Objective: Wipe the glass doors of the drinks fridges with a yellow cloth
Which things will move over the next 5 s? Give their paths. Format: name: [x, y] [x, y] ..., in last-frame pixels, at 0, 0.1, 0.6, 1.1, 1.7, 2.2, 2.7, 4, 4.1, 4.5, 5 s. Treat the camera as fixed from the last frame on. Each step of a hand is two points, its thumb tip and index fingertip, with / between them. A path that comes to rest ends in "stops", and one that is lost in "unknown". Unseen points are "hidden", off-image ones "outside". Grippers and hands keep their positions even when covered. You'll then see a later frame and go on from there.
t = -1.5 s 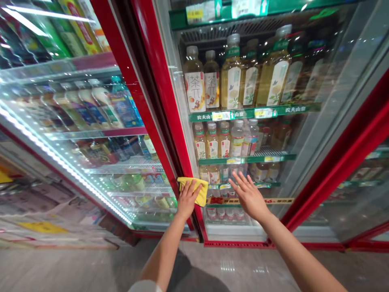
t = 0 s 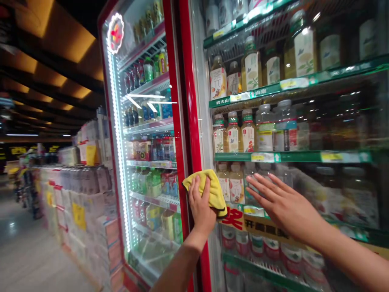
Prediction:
yellow cloth: [205, 191] [208, 195] [214, 182] [241, 181] [315, 185] [373, 193] outside outside outside outside outside
left hand: [207, 194]/[208, 176] [208, 196]/[212, 177] [217, 191]/[224, 170] [244, 190]/[254, 169] [307, 195]/[339, 178] [366, 203]/outside outside [374, 258]/outside [365, 263]/[385, 236] [365, 269]/outside outside
right hand: [262, 204]/[246, 191] [267, 205]/[248, 192] [275, 206]/[252, 195] [379, 236]/[325, 211] outside/[357, 212] outside outside outside outside outside/[382, 244] outside

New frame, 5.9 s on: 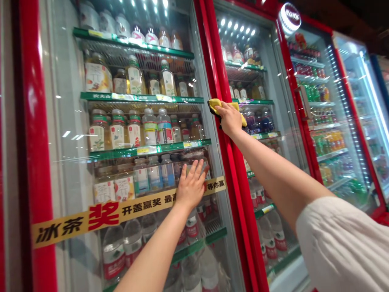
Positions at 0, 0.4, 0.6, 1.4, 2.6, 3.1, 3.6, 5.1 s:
yellow cloth: [227, 113] [231, 134] [235, 155] [246, 212] [213, 197] [207, 192] [201, 200] [166, 207]
left hand: [206, 182]/[209, 167] [208, 182]/[210, 166] [207, 182]/[211, 165] [208, 182]/[212, 164] [180, 214]/[176, 191] [172, 222]/[167, 197] [146, 234]/[136, 205] [120, 252]/[104, 223]
right hand: [219, 113]/[214, 109] [223, 140]/[218, 134] [228, 162]/[222, 154] [243, 219]/[232, 209] [207, 205]/[203, 189] [200, 203]/[192, 191] [191, 212]/[180, 201] [148, 229]/[131, 220]

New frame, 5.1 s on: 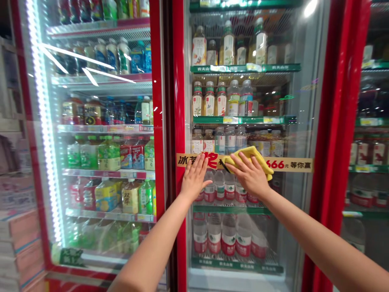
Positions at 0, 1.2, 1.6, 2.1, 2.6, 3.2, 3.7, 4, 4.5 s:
yellow cloth: [249, 161] [209, 152] [199, 153] [196, 167] [194, 177] [209, 172] [224, 178] [231, 180] [260, 175]
left hand: [211, 181]/[207, 158] [189, 198]/[186, 176] [189, 201]/[185, 182] [191, 214]/[187, 194] [190, 224]/[185, 204] [185, 215]/[178, 196] [193, 198]/[190, 180] [203, 194]/[200, 175] [226, 192]/[226, 173]
right hand: [232, 173]/[223, 162] [197, 165]/[187, 158] [188, 169]/[176, 165] [186, 181]/[175, 181] [185, 192]/[174, 192] [200, 190]/[186, 180] [213, 190]/[202, 177] [222, 191]/[212, 179] [245, 183]/[241, 169]

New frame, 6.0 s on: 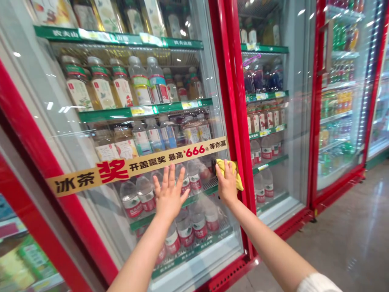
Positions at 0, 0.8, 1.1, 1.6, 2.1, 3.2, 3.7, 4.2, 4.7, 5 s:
yellow cloth: [229, 174] [222, 184] [225, 181] [207, 192] [199, 198] [190, 218] [176, 224] [147, 231] [132, 235] [123, 241]
left hand: [188, 190]/[183, 170] [190, 205]/[189, 185] [181, 214]/[177, 193] [173, 227]/[165, 201] [173, 232]/[165, 205] [150, 255]/[138, 240] [126, 277]/[111, 263] [125, 285]/[113, 269] outside/[116, 275] outside/[123, 277]
right hand: [221, 175]/[214, 161] [216, 193]/[208, 180] [213, 191]/[206, 178] [202, 201]/[191, 197] [191, 209]/[181, 201] [180, 225]/[166, 221] [166, 235]/[152, 229] [140, 246]/[121, 244] [126, 254]/[102, 255] [117, 261]/[91, 268]

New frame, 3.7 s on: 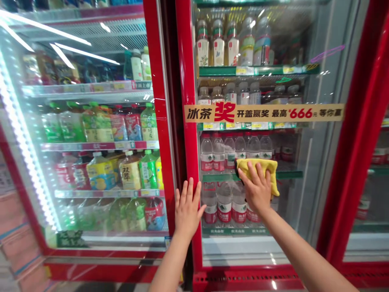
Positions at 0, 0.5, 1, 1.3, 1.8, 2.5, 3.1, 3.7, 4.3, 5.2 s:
yellow cloth: [258, 174] [230, 170] [217, 168] [212, 169] [212, 196] [226, 169] [238, 194] [264, 174] [301, 182] [317, 188]
left hand: [203, 202]/[200, 182] [202, 208]/[200, 188] [201, 216]/[197, 197] [203, 220]/[199, 203] [205, 233]/[203, 218] [207, 228]/[203, 212] [211, 210]/[208, 194] [234, 197]/[235, 180] [249, 192]/[254, 174] [277, 202]/[284, 185]
right hand: [242, 182]/[234, 171] [220, 182]/[209, 172] [209, 183]/[196, 174] [204, 183]/[189, 178] [205, 209]/[191, 205] [216, 185]/[204, 174] [228, 197]/[218, 186] [255, 186]/[246, 178] [281, 185]/[276, 173] [305, 193]/[311, 176]

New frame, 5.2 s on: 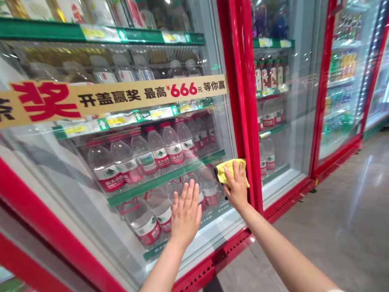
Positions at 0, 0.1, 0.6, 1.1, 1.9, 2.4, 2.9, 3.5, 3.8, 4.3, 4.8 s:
yellow cloth: [232, 172] [233, 177] [238, 197] [232, 196] [212, 200] [201, 218] [192, 228] [181, 224] [179, 244] [155, 264] [138, 280]
left hand: [200, 203]/[197, 185] [200, 205]/[198, 187] [204, 217]/[206, 199] [200, 229]/[199, 211] [167, 249]/[164, 231] [153, 262]/[149, 244] [143, 269]/[144, 249] [125, 288]/[124, 267] outside/[107, 277] outside/[103, 282] outside
right hand: [226, 179]/[223, 164] [230, 183]/[226, 170] [235, 203]/[232, 189] [229, 201]/[226, 188] [207, 210]/[196, 198] [201, 224]/[183, 218] [187, 239]/[168, 239] [175, 237]/[157, 237] [173, 256]/[153, 261] [149, 280]/[126, 288] outside

